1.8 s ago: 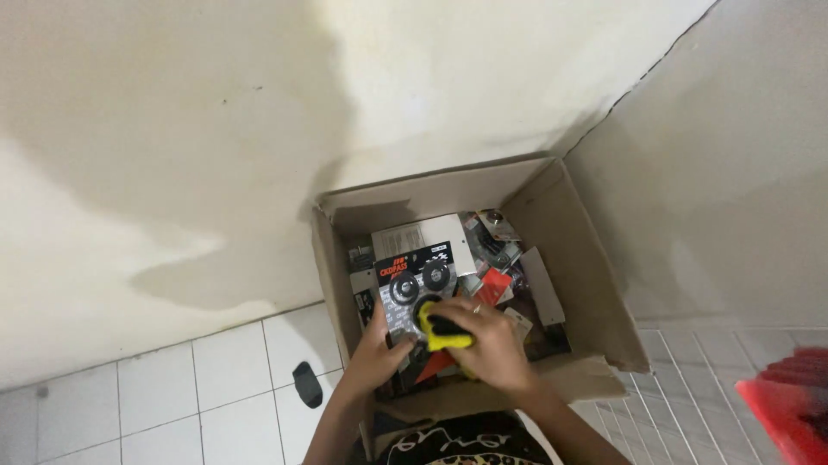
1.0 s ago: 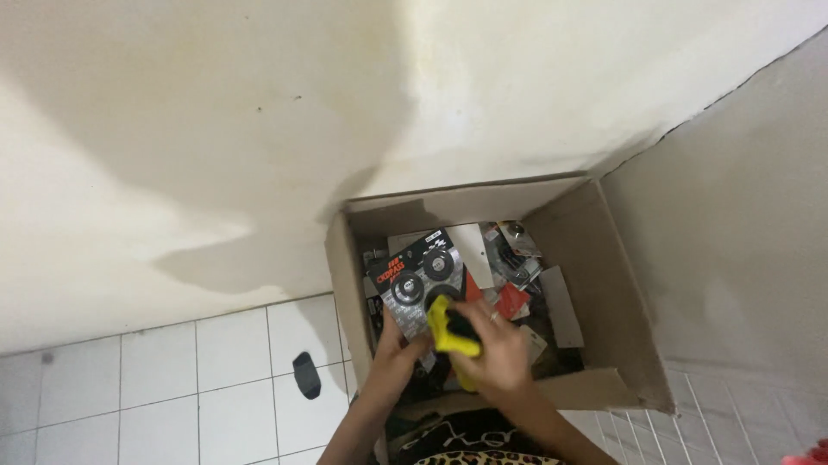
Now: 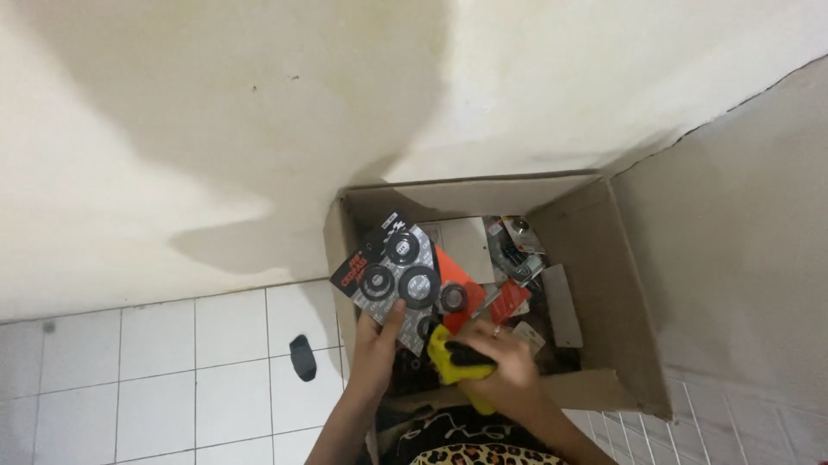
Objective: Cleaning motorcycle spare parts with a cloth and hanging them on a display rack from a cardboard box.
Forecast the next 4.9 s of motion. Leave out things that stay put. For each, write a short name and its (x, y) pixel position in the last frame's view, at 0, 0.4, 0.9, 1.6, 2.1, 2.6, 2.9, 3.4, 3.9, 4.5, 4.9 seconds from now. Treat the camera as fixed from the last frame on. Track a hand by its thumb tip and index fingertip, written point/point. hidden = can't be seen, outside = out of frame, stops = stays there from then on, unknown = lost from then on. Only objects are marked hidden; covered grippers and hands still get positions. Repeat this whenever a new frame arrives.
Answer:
yellow and black cloth: (459, 359) (464, 346) (492, 307) (466, 319) (455, 301) (469, 301) (478, 313) (448, 331) (454, 331) (468, 339) (424, 354)
black and orange oil seal pack with white back: (409, 287) (418, 294) (433, 308) (455, 347) (451, 341) (447, 334) (434, 316) (438, 306) (428, 311) (420, 318) (430, 317)
left hand: (400, 301)/(409, 294) (407, 308)/(415, 303) (420, 313)/(428, 305) (444, 347)/(450, 339) (444, 347)/(449, 343) (441, 338)/(442, 337) (424, 323)/(428, 323) (407, 309)/(427, 328) (400, 309)/(422, 333) (378, 296)/(414, 310) (389, 303)/(415, 334)
right hand: (454, 372)/(450, 338) (464, 357)/(456, 323) (491, 316)/(500, 281) (470, 328)/(470, 290) (458, 312)/(467, 277) (467, 314)/(467, 272) (474, 326)/(476, 287) (439, 343)/(440, 306) (448, 343)/(446, 305) (462, 354)/(459, 312) (424, 368)/(410, 326)

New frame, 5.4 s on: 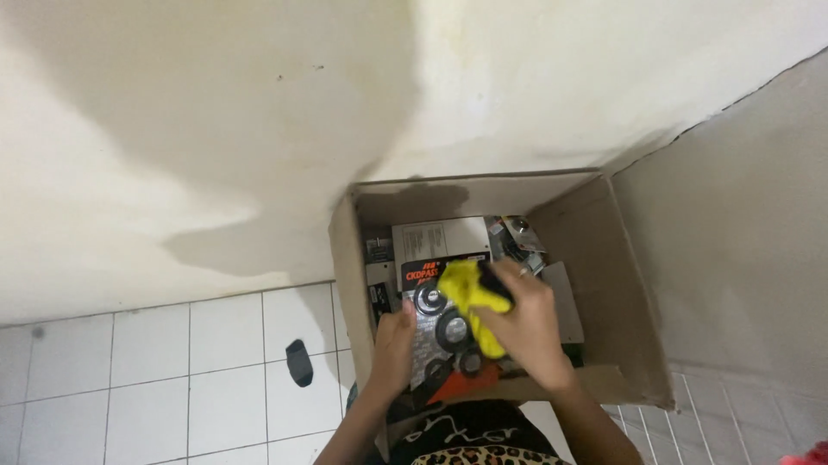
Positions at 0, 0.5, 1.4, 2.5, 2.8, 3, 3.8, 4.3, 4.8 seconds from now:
yellow and black cloth: (474, 296) (448, 294) (501, 347) (449, 305) (426, 299) (402, 340) (444, 340) (412, 400) (393, 411)
black and orange oil seal pack with white back: (448, 331) (441, 356) (447, 318) (414, 325) (421, 340) (435, 306) (387, 315) (422, 321) (425, 321)
left hand: (409, 309)/(413, 331) (437, 322)/(433, 341) (457, 336)/(392, 264) (370, 315)/(412, 299) (380, 311)/(418, 292) (440, 355)/(442, 319) (344, 306)/(398, 266) (361, 290)/(417, 284) (375, 283)/(416, 279)
right hand: (475, 304)/(482, 265) (453, 306)/(450, 266) (477, 338)/(487, 311) (442, 294)/(454, 277) (405, 311)/(420, 281) (397, 323)/(409, 291) (431, 345)/(441, 305) (401, 400)/(398, 373) (385, 414)/(373, 368)

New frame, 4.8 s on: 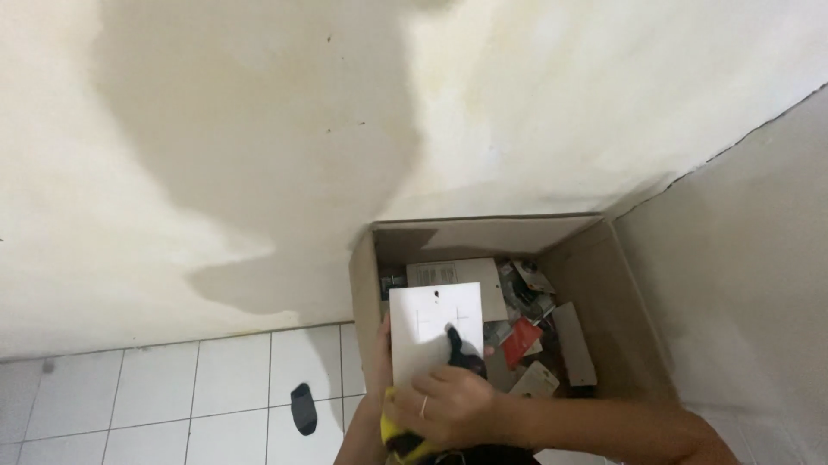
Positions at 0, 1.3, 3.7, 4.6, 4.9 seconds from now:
yellow and black cloth: (406, 433) (474, 326) hidden hidden hidden
black and orange oil seal pack with white back: (437, 351) (410, 327) hidden hidden hidden
left hand: (390, 312)/(428, 310) (372, 317)/(404, 305) unknown
right hand: (399, 437)/(389, 389) (484, 348)/(473, 300) unknown

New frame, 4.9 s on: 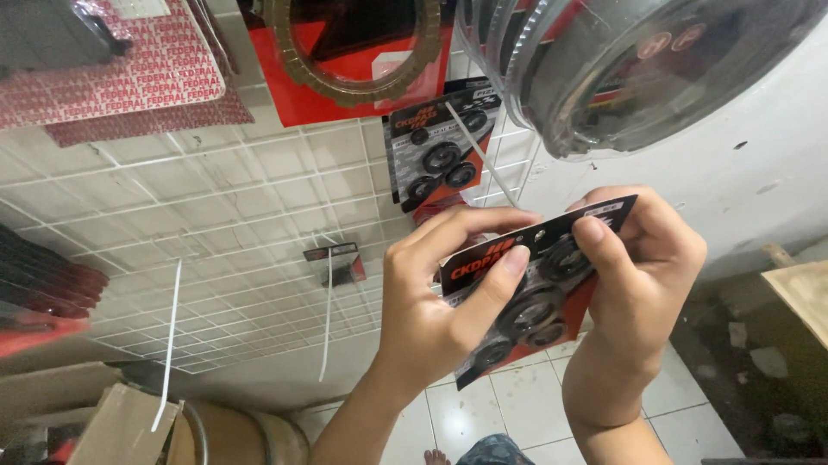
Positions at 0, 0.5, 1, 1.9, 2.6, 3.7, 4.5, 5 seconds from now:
black and orange oil seal pack with white back: (530, 297) (468, 204) (454, 156) (451, 138) (450, 139) hidden hidden hidden
left hand: (508, 249)/(520, 218) (451, 172)/(433, 160) (425, 108)/(406, 110) (413, 174)/(395, 164) (414, 169)/(399, 167) outside outside outside
right hand: (585, 215)/(587, 214) (523, 166)/(511, 175) (478, 109)/(490, 112) (470, 171)/(486, 166) (479, 156)/(489, 149) outside outside outside

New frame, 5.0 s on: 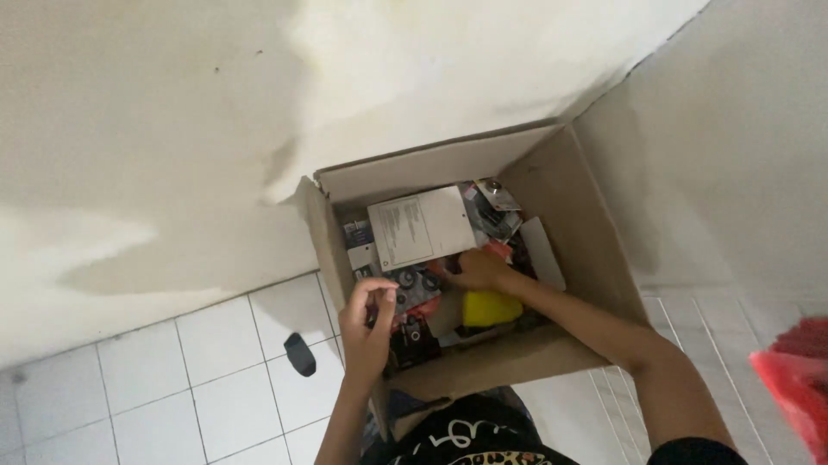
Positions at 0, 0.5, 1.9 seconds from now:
yellow and black cloth: (486, 302) (481, 316) (469, 335)
black and orange oil seal pack: (413, 291) (432, 291) (422, 308)
left hand: (390, 291)/(394, 290) (391, 293)/(396, 293) (404, 315)/(410, 308)
right hand: (440, 275)/(459, 258) (453, 273)/(462, 286) (463, 291)/(476, 288)

